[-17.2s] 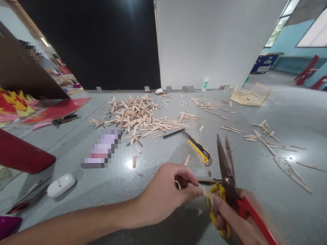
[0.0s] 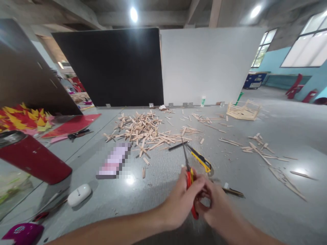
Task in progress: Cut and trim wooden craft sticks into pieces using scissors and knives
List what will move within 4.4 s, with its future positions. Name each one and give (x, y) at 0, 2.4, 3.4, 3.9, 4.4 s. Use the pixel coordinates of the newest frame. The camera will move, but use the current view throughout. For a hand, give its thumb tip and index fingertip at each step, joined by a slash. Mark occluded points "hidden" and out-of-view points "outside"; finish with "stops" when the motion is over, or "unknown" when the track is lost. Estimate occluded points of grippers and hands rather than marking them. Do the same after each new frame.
red and yellow handled scissors: (189, 173) hidden (212, 202) hidden hidden
left hand: (208, 179)/(201, 180) (205, 180)/(196, 198) (200, 184)/(197, 202) (204, 186)/(201, 206) (203, 182)/(198, 199)

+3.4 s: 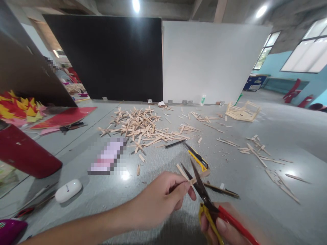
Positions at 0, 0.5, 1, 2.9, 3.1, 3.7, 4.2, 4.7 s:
red and yellow handled scissors: (208, 203) hidden hidden (209, 196) (209, 197) (209, 204) (210, 201) (212, 199)
left hand: (196, 184)/(192, 203) (201, 187)/(196, 208) (200, 183)/(194, 200) (198, 177)/(191, 198) (198, 176)/(191, 195) (204, 182)/(192, 205) (198, 180)/(190, 201) (194, 182)/(190, 202)

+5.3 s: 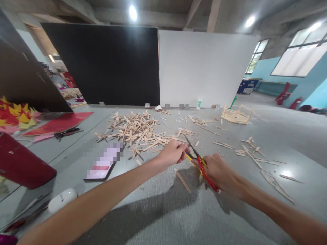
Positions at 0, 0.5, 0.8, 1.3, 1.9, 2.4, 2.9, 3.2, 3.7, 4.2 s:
red and yellow handled scissors: (200, 163) (203, 164) (204, 169) (200, 174) (199, 174) (200, 174) (201, 174) (199, 183) (208, 161) (213, 159)
wooden craft stick: (186, 147) (186, 150) (182, 160) (180, 173) (182, 170) (182, 170) (182, 170) hidden hidden hidden
left hand: (189, 144)/(190, 154) (189, 148)/(190, 159) (184, 158)/(183, 163) (175, 182)/(172, 184) outside outside (173, 182)/(170, 174) (184, 174)/(179, 189) (168, 169)/(170, 169) (155, 134)/(154, 129)
right hand: (189, 158)/(203, 176) (199, 165)/(206, 178) (202, 173)/(208, 180) (200, 180)/(207, 184) (200, 180)/(207, 183) (200, 181)/(206, 184) (199, 179)/(205, 183) (195, 188)/(208, 196) (208, 168)/(211, 164) (213, 165)/(215, 163)

